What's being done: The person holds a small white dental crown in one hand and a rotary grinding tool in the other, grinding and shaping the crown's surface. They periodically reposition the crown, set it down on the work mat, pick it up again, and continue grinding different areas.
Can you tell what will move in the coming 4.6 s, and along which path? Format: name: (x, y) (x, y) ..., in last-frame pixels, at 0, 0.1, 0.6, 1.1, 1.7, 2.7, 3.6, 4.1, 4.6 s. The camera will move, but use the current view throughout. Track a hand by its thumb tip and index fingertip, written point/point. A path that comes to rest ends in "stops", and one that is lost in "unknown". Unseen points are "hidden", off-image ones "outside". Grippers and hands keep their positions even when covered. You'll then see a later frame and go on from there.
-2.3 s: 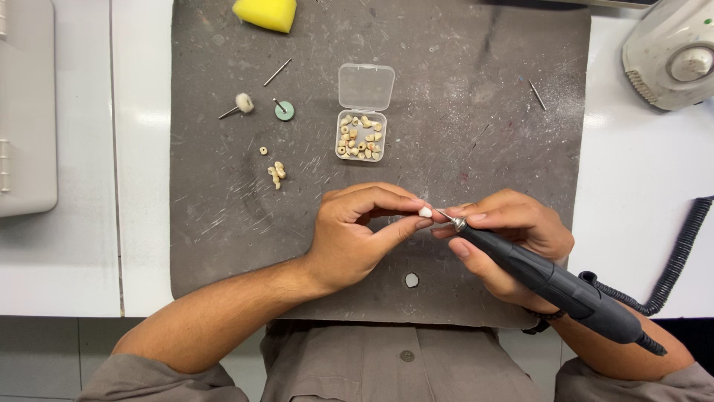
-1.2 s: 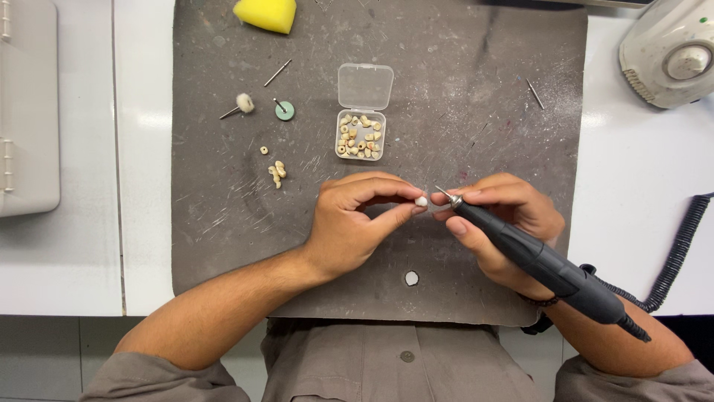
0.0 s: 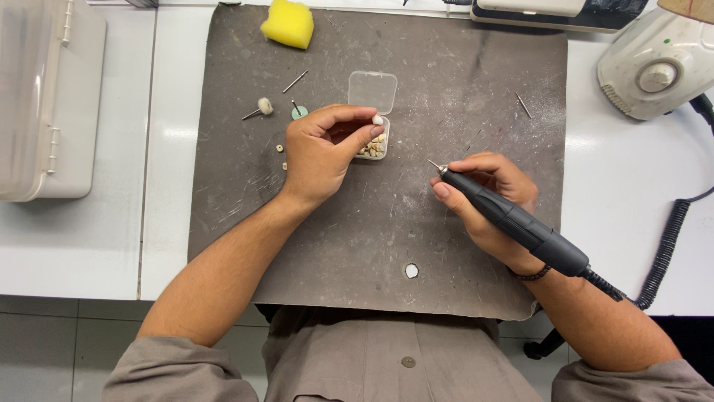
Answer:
small white dental crown: (378, 119) (378, 118) (381, 119) (386, 126) (395, 143) (425, 172) (425, 170) (428, 175) (428, 176)
left hand: (375, 128)/(375, 115) (376, 128)/(376, 114) (380, 130)/(378, 115) (382, 137)/(383, 122) (392, 154)/(392, 138) (416, 183)/(425, 164) (416, 185)/(423, 164) (416, 179)/(421, 177) (417, 180)/(424, 175)
right hand: (442, 187)/(453, 167) (441, 187)/(453, 168) (441, 187)/(453, 168) (440, 189)/(452, 168) (451, 186)/(454, 162) (443, 176)/(458, 148) stops

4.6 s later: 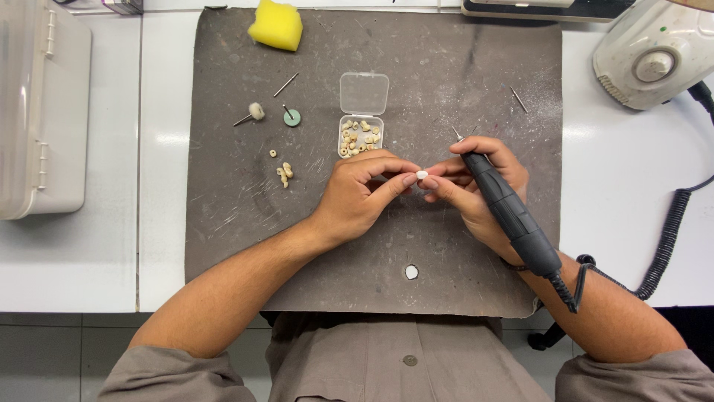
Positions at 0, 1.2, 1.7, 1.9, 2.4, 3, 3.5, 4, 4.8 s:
small white dental crown: (422, 174) (422, 176) (420, 179) (423, 182) (433, 173) (433, 169) (432, 169) (419, 184) (417, 191)
black rotary grinding handpiece: (510, 213) (502, 226) (499, 227) (501, 229) (515, 213) (516, 209) (514, 210) (496, 227) (490, 243)
small bunch of beige teeth: (284, 173) (284, 173) (284, 173) (284, 173) (284, 173) (272, 141) (258, 144) stops
left hand: (411, 179)/(417, 173) (413, 183)/(423, 169) (415, 188)/(422, 173) (417, 191)/(422, 174) (271, 165)/(285, 144) (275, 147)/(276, 137) (251, 125)/(241, 108) (409, 206)/(414, 173) (402, 198)/(413, 184)
right hand: (438, 176)/(454, 146) (434, 182)/(454, 152) (431, 186)/(450, 154) (433, 189)/(448, 158) (443, 173)/(460, 144) (444, 171)/(462, 143) (443, 170)/(463, 142) (428, 187)/(447, 157) (423, 199)/(441, 171)

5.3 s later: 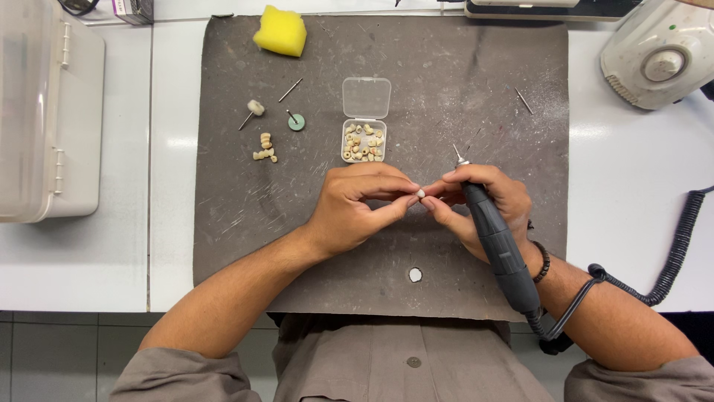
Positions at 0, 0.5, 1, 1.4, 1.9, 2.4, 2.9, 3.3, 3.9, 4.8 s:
small white dental crown: (421, 193) (420, 193) (418, 193) (417, 203) (418, 207) (419, 205) (420, 206) (421, 204) (420, 206) (423, 211)
black rotary grinding handpiece: (500, 246) (501, 245) (500, 246) (501, 258) (505, 258) (505, 258) (506, 259) (510, 254) (511, 255) (558, 232)
left hand: (411, 200)/(418, 188) (411, 204)/(417, 186) (411, 202)/(416, 186) (412, 210)/(414, 194) (412, 214)/(422, 193) (414, 213)/(423, 195) (414, 215)/(423, 195) (414, 213)/(421, 194) (414, 215)/(421, 198) (415, 220)/(424, 198)
right hand: (430, 201)/(447, 172) (434, 199)/(448, 173) (433, 199)/(447, 174) (433, 208)/(448, 183) (433, 212)/(451, 185) (434, 211)/(453, 184) (434, 214)/(453, 187) (436, 209)/(452, 185) (438, 209)/(452, 186) (457, 218)/(459, 199)

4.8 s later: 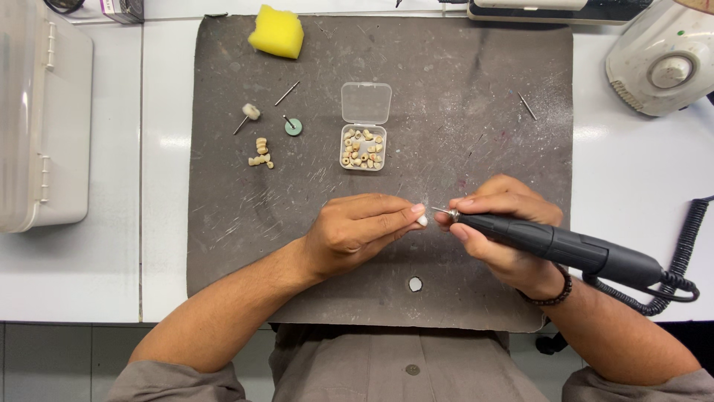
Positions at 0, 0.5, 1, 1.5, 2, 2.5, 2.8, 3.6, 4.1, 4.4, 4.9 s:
black rotary grinding handpiece: (558, 245) (521, 257) (521, 251) (522, 252) (522, 251) (521, 249) (519, 249) (516, 246) (519, 250) (519, 254) (546, 259)
right hand: (456, 227)/(458, 209) (440, 215)/(448, 190) (438, 217)/(446, 192) (439, 218)/(447, 191) (437, 216)/(446, 190) (437, 216)/(445, 190) (437, 216)/(445, 188) (433, 214)/(441, 187) (437, 215)/(444, 189) (438, 217)/(445, 192) (452, 226)/(450, 210)

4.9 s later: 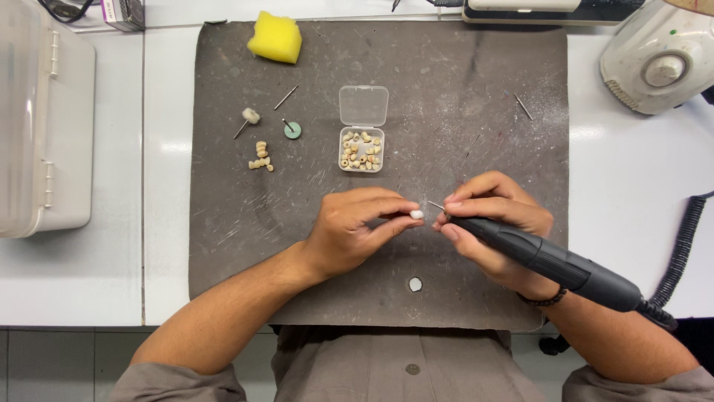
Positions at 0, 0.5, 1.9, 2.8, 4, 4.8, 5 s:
black rotary grinding handpiece: (544, 258) (542, 254) (509, 268) (505, 274) (506, 271) stops
left hand: (412, 223)/(414, 205) (411, 223)/(414, 207) (412, 222)/(408, 213) (410, 223)/(417, 218) (410, 219)/(420, 216) (407, 210)/(417, 208) (405, 209)/(417, 208)
right hand: (450, 226)/(448, 211) (450, 231)/(454, 213) (434, 218)/(440, 197) (432, 224)/(443, 201) (434, 221)/(445, 197) stops

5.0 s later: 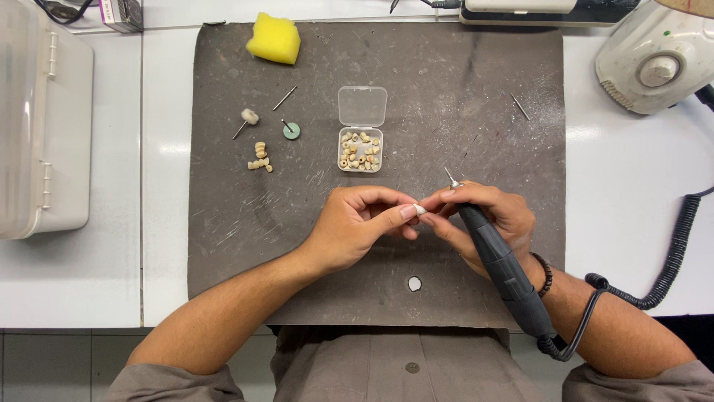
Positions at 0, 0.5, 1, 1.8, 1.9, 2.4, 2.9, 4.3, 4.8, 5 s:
small white dental crown: (419, 209) (414, 207) (413, 207) (421, 228) (421, 227) stops
black rotary grinding handpiece: (504, 267) (519, 262) (552, 229) (542, 220) (541, 221) (540, 222) (540, 221) (536, 227) stops
left hand: (404, 209)/(417, 208) (406, 216)/(414, 202) (403, 217)/(410, 205) (411, 232)/(420, 222) (411, 232)/(420, 222) (409, 232)/(419, 222) (409, 232)/(419, 222) (406, 230)/(417, 219) stops
right hand: (430, 220)/(442, 193) (441, 220)/(448, 193) (478, 212)/(453, 198) (448, 229)/(448, 215) (449, 232)/(448, 216) (447, 233)/(448, 218) stops

